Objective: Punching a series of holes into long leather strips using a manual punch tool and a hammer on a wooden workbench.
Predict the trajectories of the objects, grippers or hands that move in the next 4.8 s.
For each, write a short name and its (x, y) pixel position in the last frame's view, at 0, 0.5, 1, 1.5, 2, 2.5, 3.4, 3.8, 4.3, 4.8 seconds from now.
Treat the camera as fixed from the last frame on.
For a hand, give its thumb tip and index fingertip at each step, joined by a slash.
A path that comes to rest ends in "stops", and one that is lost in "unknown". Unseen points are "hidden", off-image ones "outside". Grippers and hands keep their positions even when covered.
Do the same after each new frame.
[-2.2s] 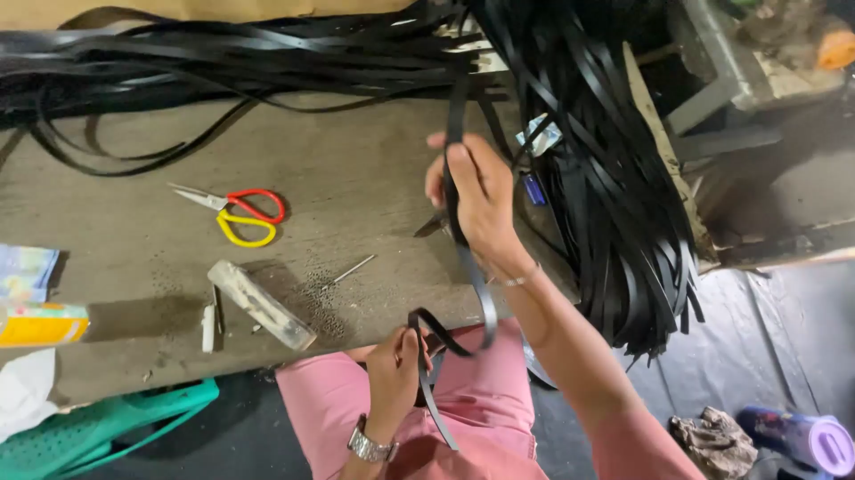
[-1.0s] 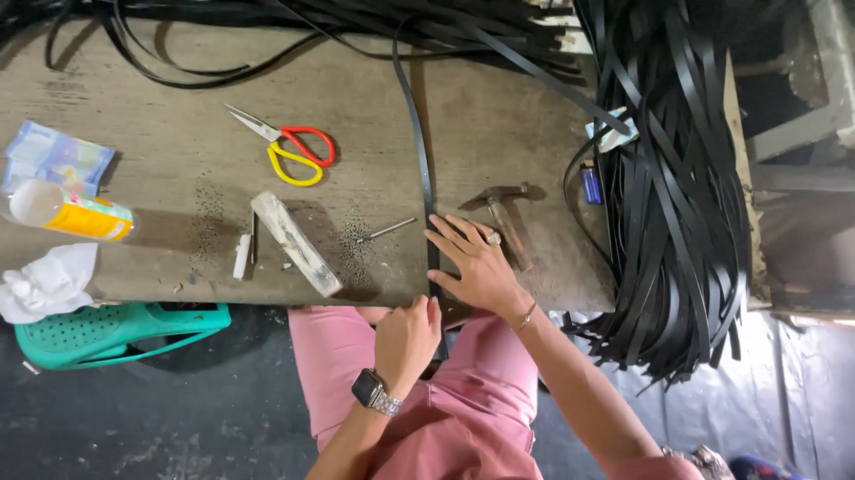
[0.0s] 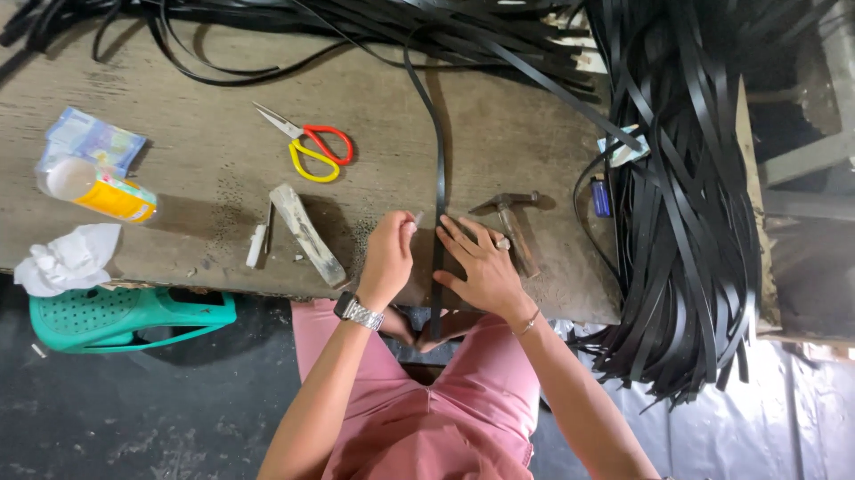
long black leather strip: (441, 163) (438, 169) (437, 170) (437, 171) (437, 180) stops
thin metal hole punch: (417, 221) (409, 242) (426, 237) (429, 235) (416, 266) (321, 267) (283, 239) (308, 265) (295, 245) (312, 265)
left hand: (409, 224)/(412, 225) (407, 241)/(408, 231) (423, 235)/(428, 231) (427, 234)/(432, 233) (425, 290)/(426, 288) (261, 205)/(259, 187) (270, 204)/(272, 185) (265, 200)/(266, 181) (271, 204)/(271, 183) (273, 203)/(272, 184)
right hand: (433, 272)/(437, 228) (428, 284)/(433, 238) (430, 281)/(437, 241) (431, 281)/(439, 242) (430, 277)/(418, 292) (336, 277)/(338, 266) (313, 257)/(320, 260) (323, 266)/(322, 267) (312, 245)/(314, 250) (328, 274)/(338, 274)

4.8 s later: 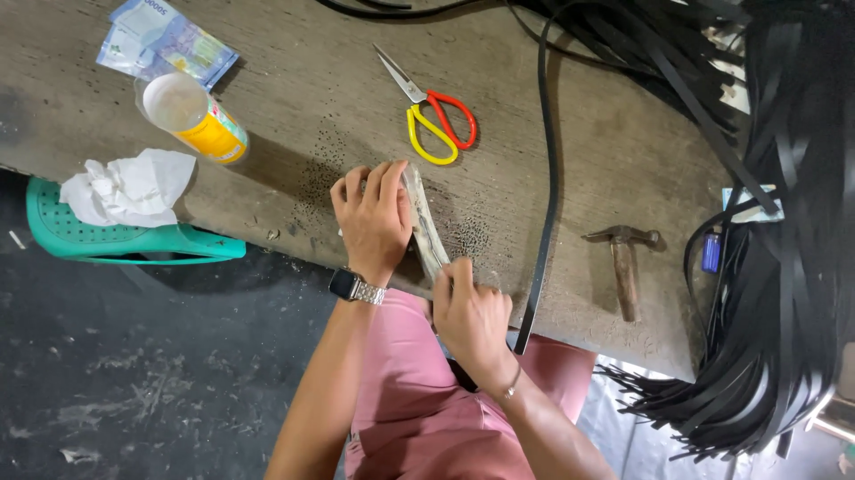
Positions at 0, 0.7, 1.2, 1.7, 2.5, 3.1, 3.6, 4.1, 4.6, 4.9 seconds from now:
thin metal hole punch: (445, 275) (431, 238) (449, 276) (430, 235) (436, 242) (428, 225) (440, 254) (443, 261) (440, 247) (443, 252)
right hand: (440, 278)/(451, 280) (432, 251)/(448, 247) (439, 271)/(452, 279) (438, 250)/(445, 260) (436, 251)/(452, 260) (429, 236)/(443, 242) (435, 258)/(449, 270) (441, 268)/(450, 275) (437, 256)/(454, 262) (439, 258)/(454, 267)

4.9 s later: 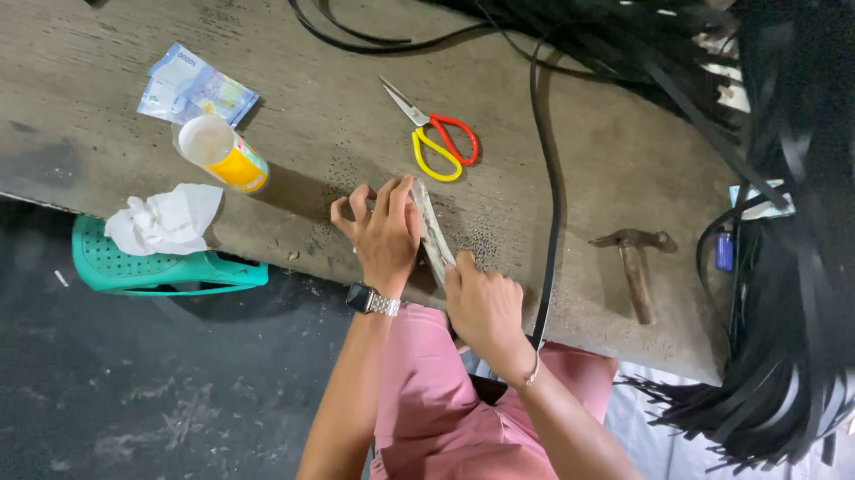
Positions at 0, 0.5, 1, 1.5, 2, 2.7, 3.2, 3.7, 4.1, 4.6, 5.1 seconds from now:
thin metal hole punch: (450, 265) (438, 246) (433, 236) (432, 231) (450, 261) (443, 245) (436, 223) (529, 308) (571, 371) (602, 394) (582, 385)
left hand: (401, 199)/(408, 179) (404, 204)/(408, 179) (401, 203)/(409, 179) (402, 201)/(406, 176) (401, 200)/(407, 179) (402, 201)/(409, 176) (402, 197)/(407, 179) (488, 273)/(496, 268) (580, 376)/(593, 368) (615, 402)/(617, 389) (560, 401)/(575, 388)
right hand: (447, 271)/(462, 280) (441, 257)/(456, 260) (441, 246)/(453, 249) (435, 242)/(449, 242) (445, 266)/(462, 274) (440, 255)/(460, 262) (439, 223)/(459, 236) (544, 307)/(522, 337) (569, 351)/(545, 387) (600, 383)/(579, 418) (572, 399)/(574, 367)

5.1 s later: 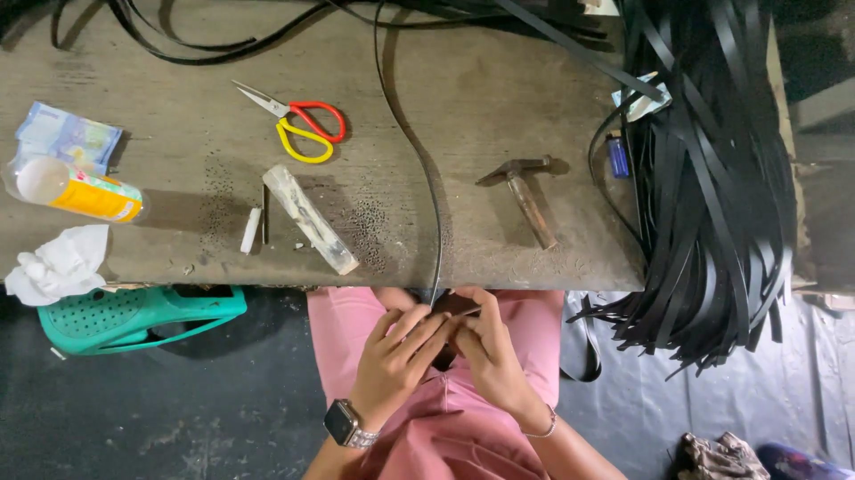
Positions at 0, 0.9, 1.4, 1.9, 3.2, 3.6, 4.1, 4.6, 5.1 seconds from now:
long black leather strip: (421, 157) (446, 155) (443, 152) (440, 151) (472, 156) stops
thin metal hole punch: (462, 313) (414, 235) (437, 216) (411, 214) (413, 227) (422, 227) (419, 229) (455, 230) (463, 230)
left hand: (440, 333)/(450, 317) (423, 238)/(424, 229) (444, 214)/(449, 222) (413, 213)/(420, 214) (418, 225)/(420, 223) (428, 227)/(432, 224) (425, 229)/(427, 226) (460, 232)/(465, 233) (468, 234)/(474, 235)
right hand: (461, 329)/(454, 298) (449, 275)/(452, 233) (449, 269)/(456, 229) (448, 273)/(453, 233) (482, 275)/(484, 234) (494, 264)/(485, 228) (486, 260)/(482, 222) (464, 288)/(471, 221) (465, 279)/(472, 208)

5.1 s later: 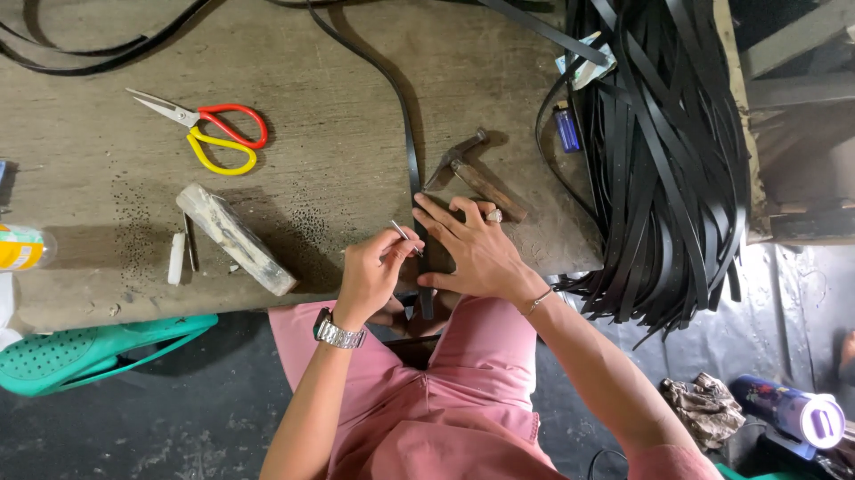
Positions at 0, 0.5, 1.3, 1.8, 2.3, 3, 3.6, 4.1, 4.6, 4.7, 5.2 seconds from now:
thin metal hole punch: (406, 237) (408, 237) (422, 247) (427, 249) (427, 247) (406, 229) (404, 226) (408, 225) (421, 235) stops
wooden-handled hammer: (474, 176) (474, 176) (476, 175) (471, 260) (483, 249) (514, 189) (514, 189) (514, 189) (512, 190) (514, 192) (470, 252)
right hand: (416, 286)/(415, 211) (415, 284)/(416, 211) (486, 205)/(501, 185) (483, 292)/(495, 289) (498, 281)/(508, 291) (416, 277)/(418, 235) (416, 282)/(421, 229) (416, 282)/(421, 229) (516, 210)/(536, 195) (514, 211)/(536, 202) (477, 274)/(487, 263)

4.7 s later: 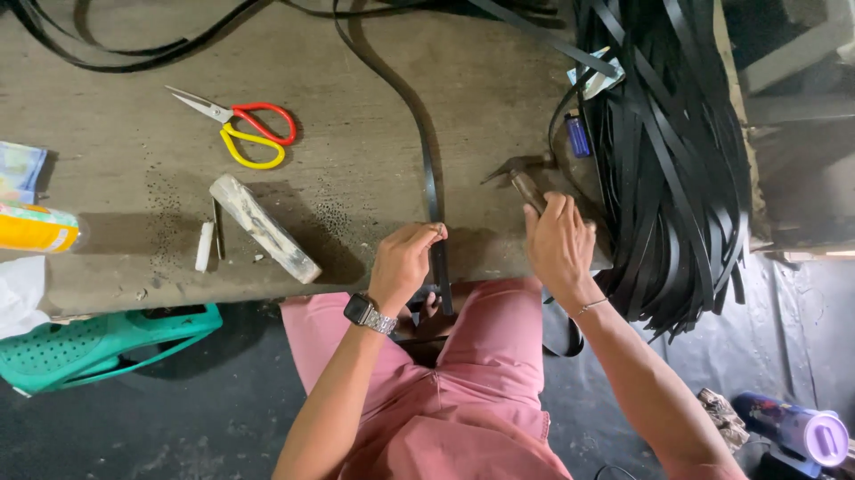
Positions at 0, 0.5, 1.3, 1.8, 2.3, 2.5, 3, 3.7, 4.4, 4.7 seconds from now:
thin metal hole punch: (440, 232) (441, 231) (440, 230) (415, 209) (422, 215) (423, 215) (434, 226) (439, 225) (436, 226) (433, 220)
wooden-handled hammer: (529, 191) (493, 239) (532, 188) (532, 188) (532, 188) (532, 188) (532, 188) (488, 226) (511, 193) (518, 195)
left hand: (432, 231)/(445, 237) (434, 232)/(442, 238) (435, 229)/(445, 234) (420, 210)/(428, 220) (425, 218)/(434, 226) (425, 218)/(434, 226) (433, 226)/(442, 233) stops
right hand: (527, 210)/(548, 202) (496, 264)/(506, 254) (498, 219)/(504, 192) (438, 264)/(443, 228) (436, 265)/(448, 231) (438, 266)/(450, 233) (516, 214)/(541, 180) (495, 249)/(511, 249) (516, 218)/(528, 193) (439, 259)/(445, 227)

